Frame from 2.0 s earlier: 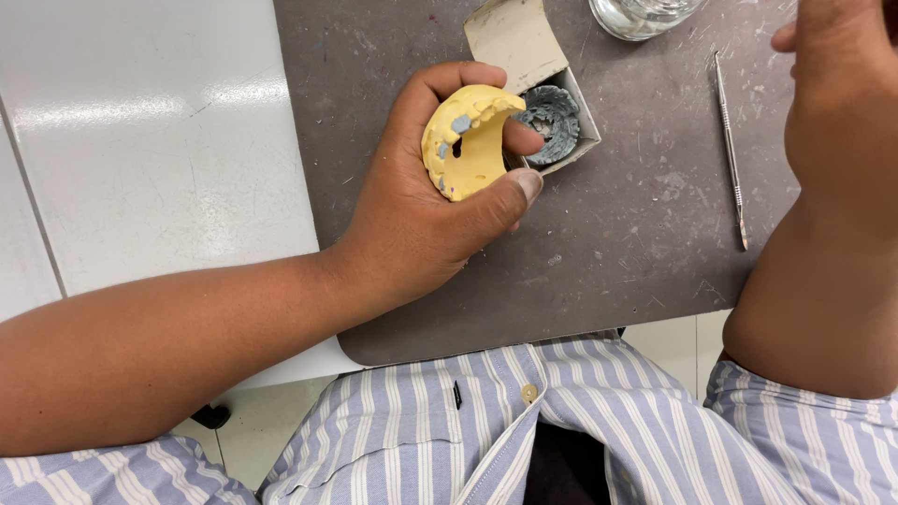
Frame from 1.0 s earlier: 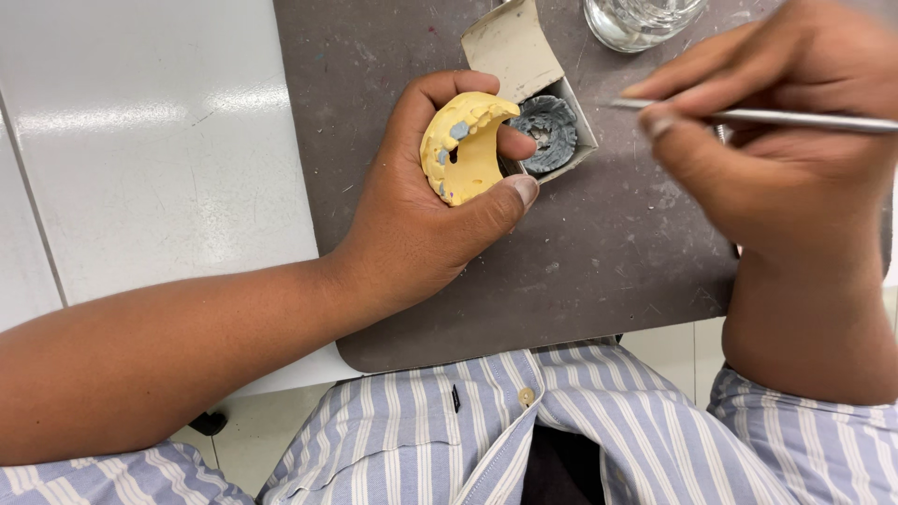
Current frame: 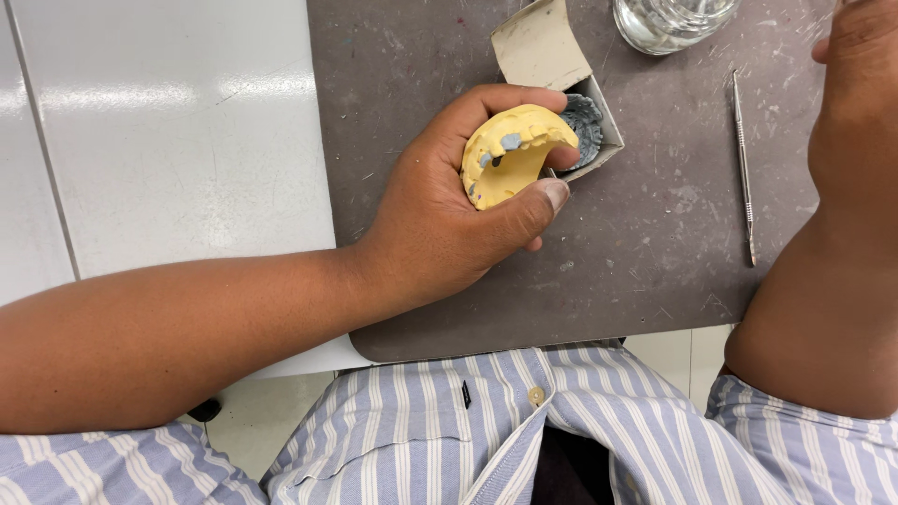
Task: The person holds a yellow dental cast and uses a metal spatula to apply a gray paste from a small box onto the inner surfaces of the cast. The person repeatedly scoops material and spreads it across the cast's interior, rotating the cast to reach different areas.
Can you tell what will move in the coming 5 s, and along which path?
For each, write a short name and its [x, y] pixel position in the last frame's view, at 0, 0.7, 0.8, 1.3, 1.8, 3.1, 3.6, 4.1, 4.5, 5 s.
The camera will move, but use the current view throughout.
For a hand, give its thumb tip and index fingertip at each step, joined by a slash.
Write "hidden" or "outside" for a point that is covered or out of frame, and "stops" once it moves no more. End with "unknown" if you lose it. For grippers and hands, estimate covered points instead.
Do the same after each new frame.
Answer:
yellow dental cast: [512, 154] [531, 178] [533, 179] [531, 182] [533, 185] [536, 190] [525, 169] [490, 126] [498, 135] [494, 136]
double-ended metal wax tool with curved tips: hidden [752, 218] [748, 220] [738, 228] [740, 232] [735, 236] [776, 134] [721, 120] [866, 97] hidden
left hand: [556, 193]/[560, 110] [577, 211]/[575, 157] [578, 211]/[574, 158] [577, 220]/[577, 155] [580, 223]/[588, 155] [584, 237]/[578, 169] [564, 230]/[558, 127] [537, 173]/[526, 67] [540, 181]/[530, 90] [539, 186]/[523, 93]
right hand: [845, 50]/[830, 40] [681, 206]/[715, 193] [676, 211]/[703, 193] [661, 215]/[711, 193] [664, 216]/[715, 199] [668, 216]/[719, 195] [729, 144]/[755, 126] [605, 115]/[645, 118] [740, 98]/[768, 102] [858, 66]/[851, 66]

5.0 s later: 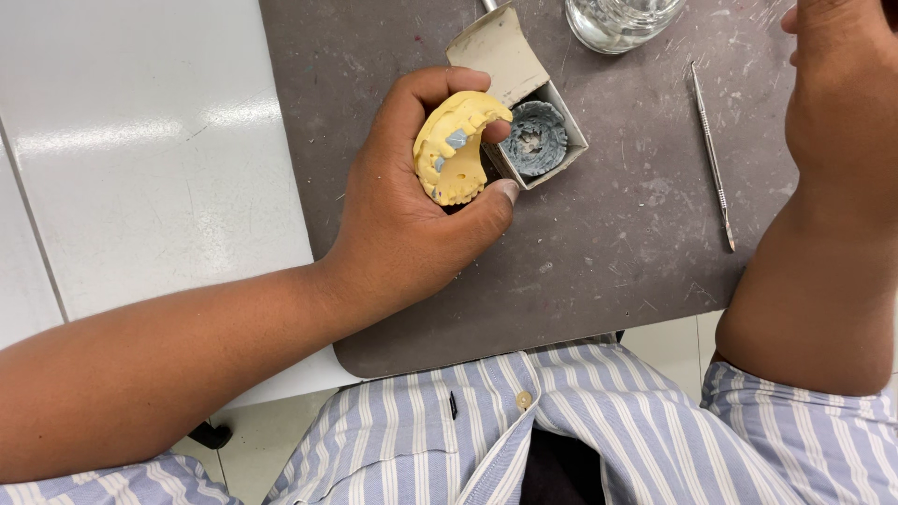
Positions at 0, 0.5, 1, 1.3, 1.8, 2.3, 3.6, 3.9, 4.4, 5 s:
yellow dental cast: [453, 146] [461, 148] [482, 169] [492, 184] [490, 189] [491, 193] [489, 181] [459, 141] stops
double-ended metal wax tool with curved tips: hidden hidden hidden [759, 158] [703, 199] [692, 200] [773, 102] [690, 104] [685, 103] hidden
left hand: [504, 190]/[476, 102] [508, 191]/[483, 107] [536, 197]/[519, 143] [549, 214]/[539, 166] [546, 226]/[541, 168] [544, 230]/[543, 172] [546, 208]/[538, 163] [510, 152]/[505, 105] [504, 145]/[498, 93] [509, 155]/[502, 101]
right hand: [814, 43]/[808, 44] [823, 28]/[794, 24] [823, 28]/[790, 17] [724, 149]/[726, 113] [651, 205]/[684, 184] [642, 206]/[654, 190] [718, 124]/[734, 101] [595, 116]/[635, 112] [575, 117]/[610, 114] [803, 30]/[784, 53]

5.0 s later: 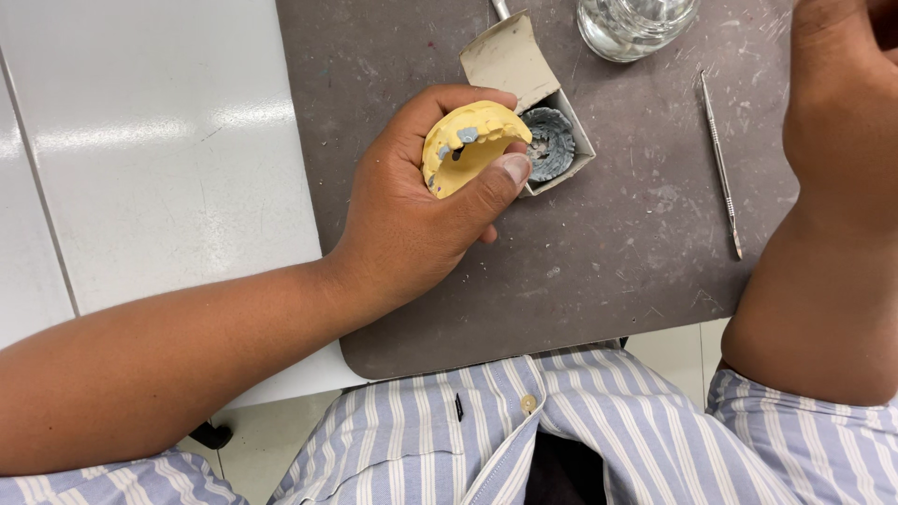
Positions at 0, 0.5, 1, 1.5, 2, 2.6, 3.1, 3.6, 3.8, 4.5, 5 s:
yellow dental cast: [471, 146] [477, 151] [495, 172] [506, 185] [509, 178] [509, 183] [509, 186] [509, 187] [512, 194] [521, 251] [519, 251]
double-ended metal wax tool with curved tips: hidden hidden hidden [746, 206] [766, 199] [740, 218] [731, 216] [730, 223] [753, 228] hidden hidden
left hand: [518, 162]/[512, 110] [525, 173]/[518, 117] [540, 196]/[533, 147] [551, 214]/[538, 163] [554, 208]/[544, 155] [557, 213]/[545, 159] [557, 213]/[544, 163] [559, 217]/[545, 162] [560, 226]/[550, 166] [555, 290]/[551, 217] [556, 293]/[550, 219]
right hand: [812, 44]/[792, 66] [819, 42]/[796, 46] [808, 30]/[796, 21] [671, 194]/[699, 187] [659, 191]/[721, 180] [640, 206]/[687, 203] [632, 205]/[675, 201] [637, 213]/[682, 210] [662, 220]/[715, 213] [721, 322]/[774, 309] [707, 324]/[755, 312]

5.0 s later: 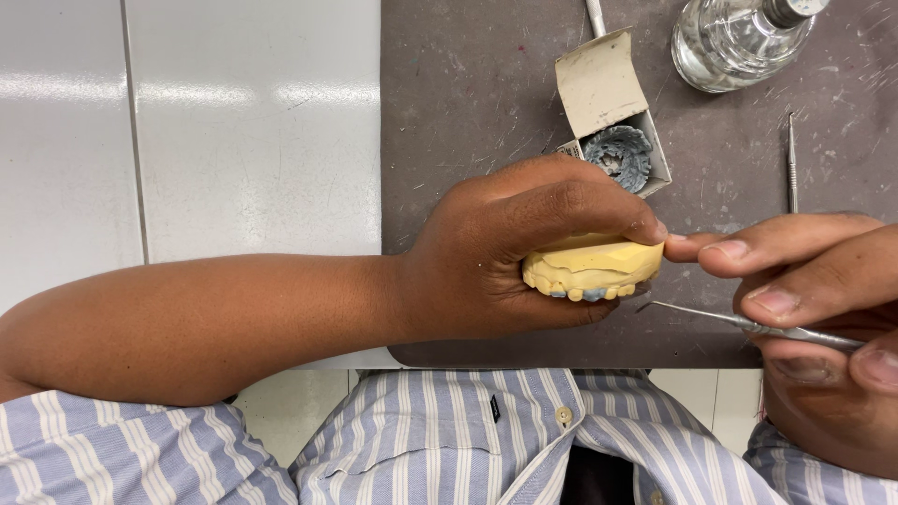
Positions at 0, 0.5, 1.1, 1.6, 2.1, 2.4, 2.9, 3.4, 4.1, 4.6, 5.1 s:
yellow dental cast: [592, 269] [592, 270] [591, 270] [556, 157] [564, 157] [565, 158] [568, 162] [568, 163] [572, 169] [580, 172] [588, 191]
double-ended metal wax tool with curved tips: hidden hidden hidden [801, 187] [790, 149] [785, 148] [816, 162] outside outside outside [841, 265]
left hand: [620, 316]/[635, 242] [619, 318]/[636, 242] [620, 315]/[635, 242] [603, 183]/[588, 139] [609, 184]/[598, 138] [608, 187]/[599, 137] [611, 191]/[605, 137] [608, 195]/[605, 140] [617, 195]/[611, 146] [614, 208]/[616, 149] [625, 233]/[629, 172]
right hand: [768, 372]/[836, 368] [789, 373]/[827, 370] [763, 359]/[828, 352] [701, 171]/[741, 176] [664, 146]/[710, 150] [659, 145]/[708, 148] [689, 159]/[738, 160] outside outside outside [750, 231]/[805, 225]

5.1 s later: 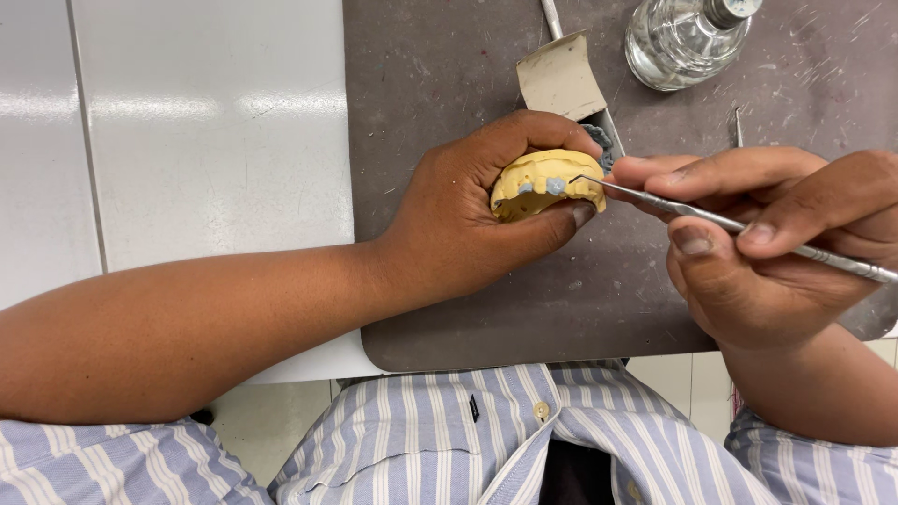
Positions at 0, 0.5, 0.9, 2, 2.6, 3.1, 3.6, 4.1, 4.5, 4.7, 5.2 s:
yellow dental cast: [547, 184] [547, 193] [545, 195] [538, 168] [528, 145] [530, 146] [523, 138] [522, 148] [526, 151] stops
double-ended metal wax tool with curved tips: [779, 243] [752, 255] [746, 253] [823, 142] [740, 133] [731, 140] [799, 114] hidden hidden hidden hidden
left hand: [584, 223]/[583, 164] [580, 228]/[580, 177] [580, 232]/[576, 177] [575, 200]/[571, 147] [572, 168]/[565, 124] [573, 171]/[562, 130] [563, 161]/[554, 115] [564, 171]/[558, 125] [569, 177]/[562, 131] stops
right hand: [697, 216]/[746, 207] [680, 233]/[738, 222] [668, 231]/[729, 218] [729, 129]/[719, 105] [620, 137]/[664, 145] [615, 139]/[652, 154] [690, 121]/[721, 133] [846, 67]/[832, 92] [836, 70]/[809, 80] [841, 67]/[810, 75] [853, 72]/[823, 93]

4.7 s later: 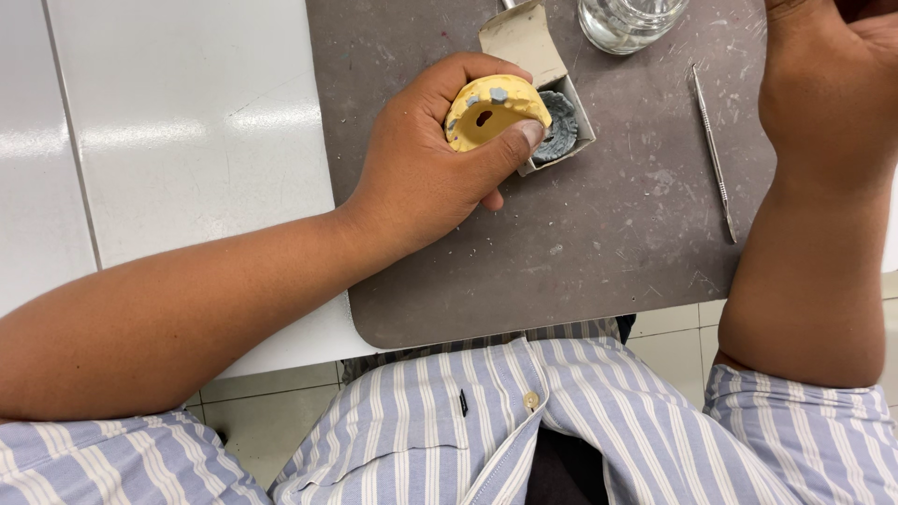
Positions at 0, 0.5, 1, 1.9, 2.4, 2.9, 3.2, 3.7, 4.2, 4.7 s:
yellow dental cast: [494, 111] [495, 114] [496, 114] [502, 135] [504, 140] [506, 143] [506, 145] [527, 194] [531, 203] [530, 200]
double-ended metal wax tool with curved tips: hidden hidden hidden [705, 151] [693, 157] [697, 155] [695, 149] [784, 75] [769, 127] [756, 187]
left hand: [536, 132]/[525, 88] [536, 135]/[527, 90] [539, 138]/[531, 89] [540, 159]/[532, 108] [546, 168]/[531, 123] [548, 172]/[534, 126] [547, 174]/[534, 124] [550, 228]/[554, 163] [552, 240]/[562, 171] [553, 238]/[568, 160]
right hand: [790, 2]/[763, 16] [805, 9]/[781, 36] [813, 7]/[786, 8] [649, 150]/[669, 136] [636, 159]/[669, 149] [641, 161]/[680, 145] [647, 152]/[672, 143] [814, 111]/[765, 90] [797, 155]/[750, 139] [758, 191]/[710, 166]

